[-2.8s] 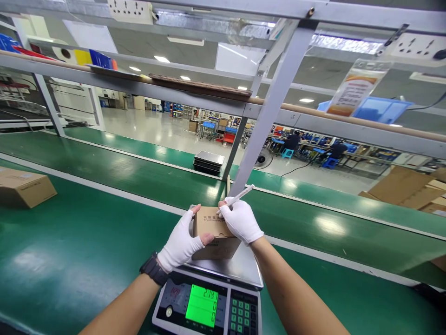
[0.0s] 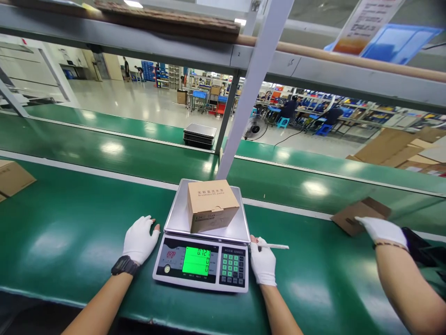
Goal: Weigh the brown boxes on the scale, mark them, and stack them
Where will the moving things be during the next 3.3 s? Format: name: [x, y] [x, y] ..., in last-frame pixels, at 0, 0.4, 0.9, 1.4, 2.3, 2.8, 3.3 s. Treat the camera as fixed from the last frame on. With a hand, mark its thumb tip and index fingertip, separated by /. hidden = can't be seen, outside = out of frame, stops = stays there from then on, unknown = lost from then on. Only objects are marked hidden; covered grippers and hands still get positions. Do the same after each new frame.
white marker pen: [272, 246] [277, 230] [239, 172] [232, 167] [242, 167] [284, 203] [289, 232]
small brown cardboard box: [212, 206] [212, 206] [211, 205] [213, 204] [212, 204] [163, 187] [88, 206]
left hand: [157, 225]/[154, 221] [152, 228]/[152, 226] [208, 206]/[191, 182] [207, 206]/[191, 182] [206, 206]/[191, 182] [172, 189]/[153, 177] [139, 214]/[130, 199]
right hand: [253, 237]/[251, 245] [259, 221]/[258, 229] [217, 176]/[219, 184] [216, 174]/[215, 184] [223, 169]/[222, 180] [257, 189]/[246, 187] [276, 224]/[266, 231]

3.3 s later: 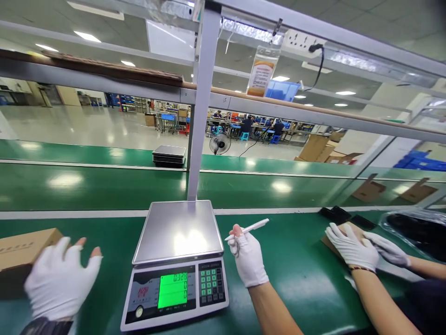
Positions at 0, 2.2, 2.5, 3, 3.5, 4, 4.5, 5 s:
white marker pen: [248, 229] [285, 247] [260, 212] [229, 216] [250, 235] [205, 187] [191, 178] [192, 178]
small brown cardboard box: [25, 257] [7, 258] stops
small brown cardboard box: [345, 241] [275, 254] [248, 224] [184, 221] stops
left hand: [100, 251]/[88, 236] [116, 258]/[116, 260] [122, 255]/[123, 255] [122, 254]/[122, 255] [119, 252]/[119, 253] [174, 224]/[157, 201] stops
right hand: [236, 225]/[232, 234] [276, 248]/[280, 229] [247, 218]/[252, 201] [227, 212]/[227, 209] [234, 233]/[235, 244] [183, 197]/[188, 205] [177, 188]/[180, 199] [179, 188]/[181, 198]

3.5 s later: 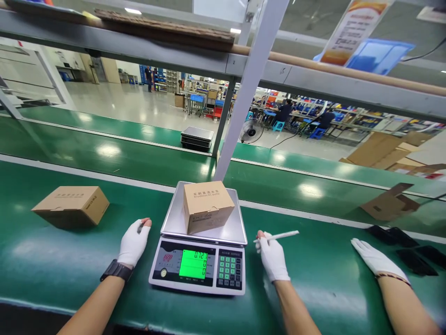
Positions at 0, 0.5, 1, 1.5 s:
white marker pen: [279, 236] [241, 177] [224, 165] [225, 165]
left hand: [149, 220]/[149, 221] [202, 208]/[186, 182] stops
right hand: [260, 229]/[258, 240] [216, 183]/[219, 192] [208, 173]/[209, 185] [209, 173]/[211, 184]

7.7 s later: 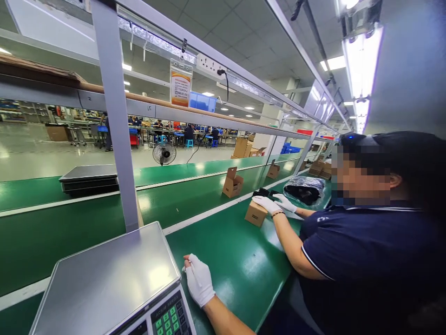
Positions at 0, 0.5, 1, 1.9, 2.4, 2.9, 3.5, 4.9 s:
white marker pen: [187, 265] [216, 210] [205, 234] [186, 254] [204, 252] [149, 207] [118, 209] hidden
small brown cardboard box: [256, 213] [215, 224] [195, 243] [118, 263] [118, 263] [118, 262] [118, 263] outside
right hand: [188, 262]/[183, 261] [209, 217]/[213, 206] [201, 239]/[199, 218] [184, 250]/[185, 246] [188, 254]/[190, 266] [112, 228]/[124, 234] [96, 228]/[102, 242] unknown

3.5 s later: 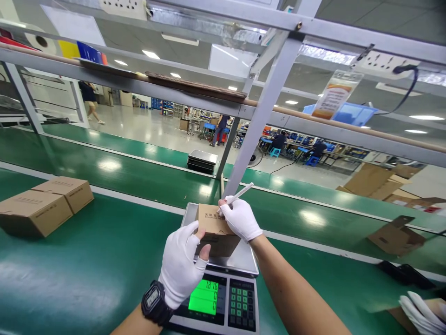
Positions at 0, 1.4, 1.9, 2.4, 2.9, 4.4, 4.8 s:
white marker pen: [237, 195] hidden hidden hidden [320, 273] [292, 257] [258, 205]
small brown cardboard box: [217, 231] [175, 200] outside [1, 240] stops
small brown cardboard box: [420, 317] [420, 317] [420, 317] [420, 317] [304, 270] [219, 232] [218, 231]
left hand: [205, 246]/[204, 231] [179, 219]/[162, 204] outside [150, 241]/[147, 233] [162, 244]/[158, 237] [168, 236]/[163, 225] [217, 233]/[199, 206]

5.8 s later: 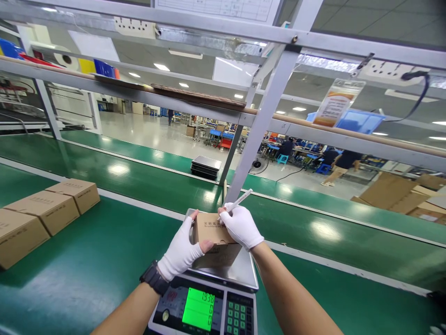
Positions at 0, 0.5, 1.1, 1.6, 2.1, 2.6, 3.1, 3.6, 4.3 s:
white marker pen: [237, 202] [244, 202] hidden hidden [268, 229] [267, 269] [289, 305] [276, 226] [230, 199]
small brown cardboard box: [215, 239] [217, 240] [138, 225] [99, 206] [105, 204] stops
small brown cardboard box: outside outside hidden hidden [252, 241] [209, 237] stops
left hand: [211, 240]/[197, 212] [211, 241]/[197, 212] [150, 229]/[133, 219] [112, 209]/[103, 205] [156, 255]/[155, 246] [156, 259]/[154, 253] [159, 264]/[157, 260] [192, 254]/[188, 229] [195, 249]/[194, 232]

